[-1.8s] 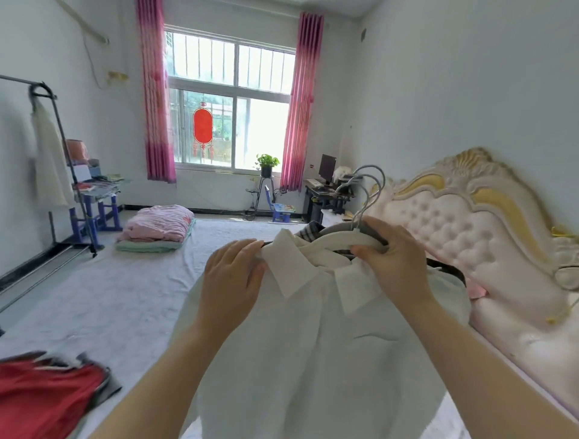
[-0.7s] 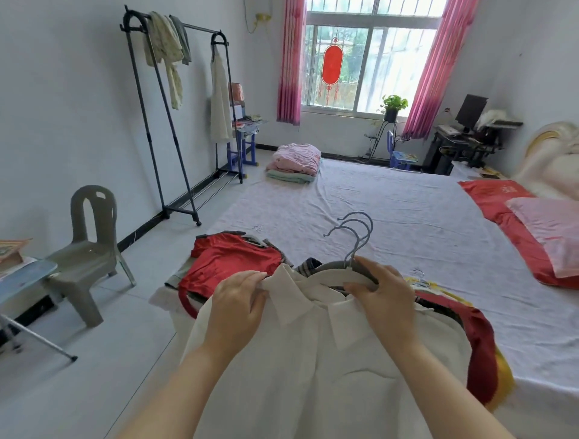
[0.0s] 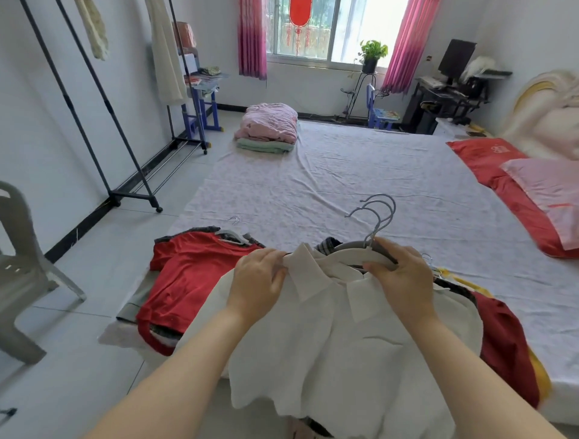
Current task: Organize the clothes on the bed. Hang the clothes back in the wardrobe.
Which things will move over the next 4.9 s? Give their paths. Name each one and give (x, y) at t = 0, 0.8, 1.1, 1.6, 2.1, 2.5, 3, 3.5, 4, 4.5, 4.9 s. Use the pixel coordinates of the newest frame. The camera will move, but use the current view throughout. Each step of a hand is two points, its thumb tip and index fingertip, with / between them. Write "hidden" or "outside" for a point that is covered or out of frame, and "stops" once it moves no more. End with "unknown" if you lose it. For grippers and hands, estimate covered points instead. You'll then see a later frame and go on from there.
bunch of shirts on hangers with white shirt in front: (339, 348) (333, 279) (322, 298) (323, 294) (323, 294) (323, 294) (323, 294) (323, 294) (323, 294) hidden hidden
red T-shirt on gray hanger: (190, 282) (190, 282) (190, 282) (190, 282) (190, 282) (190, 282) (190, 282) (211, 292) (201, 253) (132, 199) outside
left hand: (281, 268)/(283, 254) (303, 222)/(301, 215) (298, 239)/(294, 231) (291, 229)/(287, 222) (235, 224)/(231, 214) (190, 231)/(191, 222) (191, 237)/(194, 228) (192, 260)/(195, 249) (179, 211)/(177, 196) (81, 166)/(68, 146) outside
right hand: (361, 265)/(370, 238) (341, 218)/(344, 206) (329, 246)/(335, 240) (320, 245)/(322, 238) (277, 233)/(279, 223) (226, 234)/(230, 226) (227, 237)/(233, 231) (234, 239)/(239, 235) (212, 207)/(212, 201) (121, 150)/(104, 129) outside

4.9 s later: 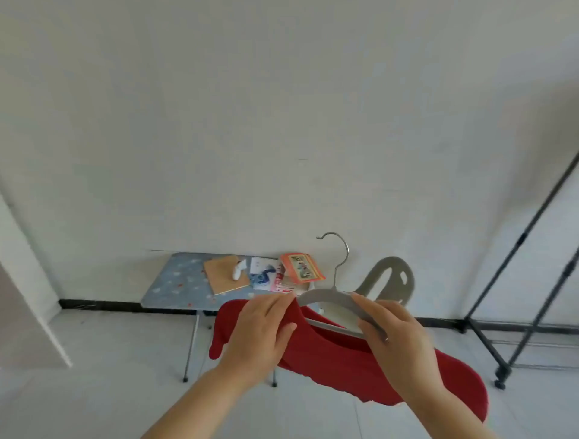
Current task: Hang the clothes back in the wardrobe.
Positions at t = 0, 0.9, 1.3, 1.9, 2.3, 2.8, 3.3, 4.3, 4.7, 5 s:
red T-shirt on gray hanger: (330, 362) outside outside outside outside outside outside outside outside hidden
left hand: (293, 324)/(292, 294) outside outside outside outside outside outside outside outside outside
right hand: (359, 322)/(348, 295) outside outside outside outside outside outside outside outside outside

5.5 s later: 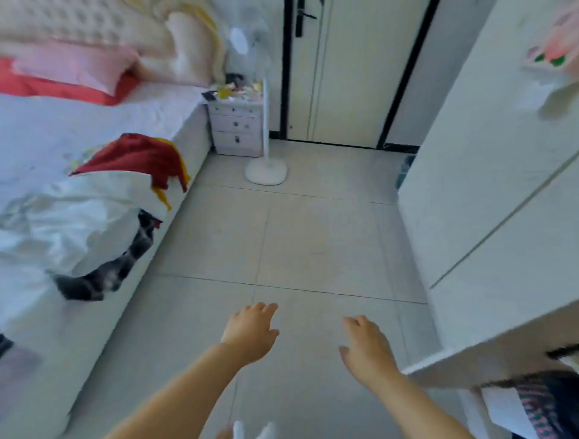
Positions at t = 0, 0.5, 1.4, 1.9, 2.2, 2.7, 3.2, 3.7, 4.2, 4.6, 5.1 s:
dark gray speckled T-shirt on white hanger: hidden outside outside outside outside outside outside outside (48, 198) (224, 426) outside
left hand: (278, 323)/(276, 296) (46, 289)/(40, 271) outside outside outside outside outside outside (1, 139)/(6, 122) (205, 276)/(228, 254) outside
right hand: (339, 338)/(340, 318) (130, 254)/(126, 235) outside outside outside outside outside outside (20, 128)/(17, 113) (230, 346)/(238, 326) unknown

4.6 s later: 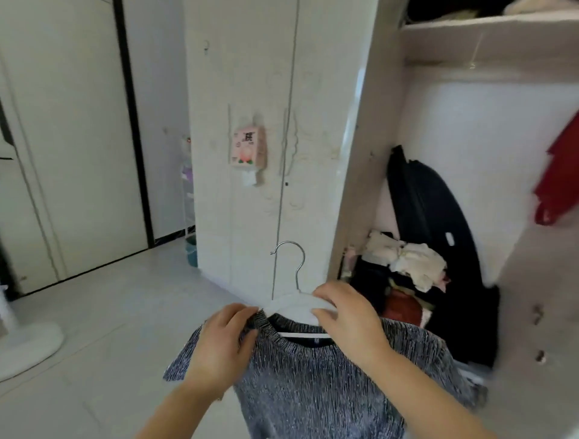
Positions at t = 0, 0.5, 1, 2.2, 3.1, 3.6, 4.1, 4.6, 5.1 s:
dark gray speckled T-shirt on white hanger: (321, 389) (452, 347) (483, 279) (552, 158) (578, 134) (569, 145) (552, 148) hidden hidden
left hand: (253, 331)/(253, 310) (414, 272)/(419, 260) (453, 221)/(460, 213) (510, 127)/(516, 115) (518, 116)/(523, 103) (509, 126)/(513, 114) (460, 190)/(461, 183) (398, 240)/(394, 236) (369, 289)/(355, 286)
right hand: (313, 309)/(310, 299) (470, 276)/(470, 268) (504, 223)/(498, 213) (569, 111)/(572, 111) outside (567, 109)/(569, 100) (477, 196)/(479, 190) (420, 238)/(417, 233) (375, 275)/(363, 272)

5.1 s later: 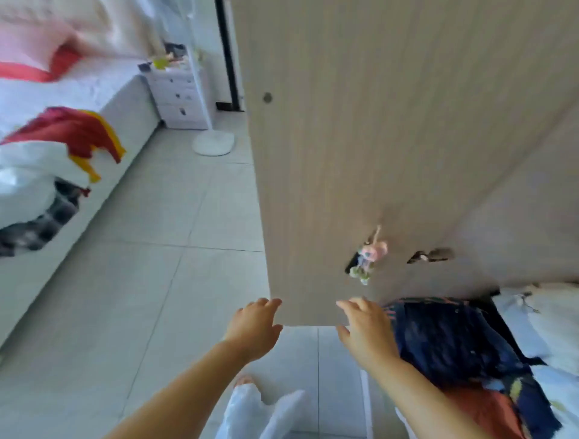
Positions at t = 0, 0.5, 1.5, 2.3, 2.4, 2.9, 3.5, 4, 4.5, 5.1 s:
left hand: (281, 318)/(281, 291) (39, 327)/(30, 309) outside outside outside outside outside outside outside outside
right hand: (335, 320)/(332, 295) (116, 283)/(107, 269) outside outside outside outside outside outside outside outside

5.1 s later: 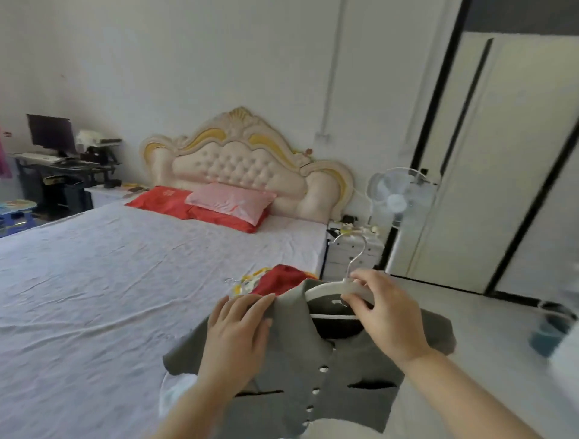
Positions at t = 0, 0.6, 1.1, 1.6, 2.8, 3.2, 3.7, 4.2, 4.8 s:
olive buttoned shirt on white hanger: (312, 371) outside hidden hidden hidden hidden hidden hidden hidden
left hand: (267, 316)/(272, 296) outside unknown
right hand: (343, 301)/(353, 278) outside unknown

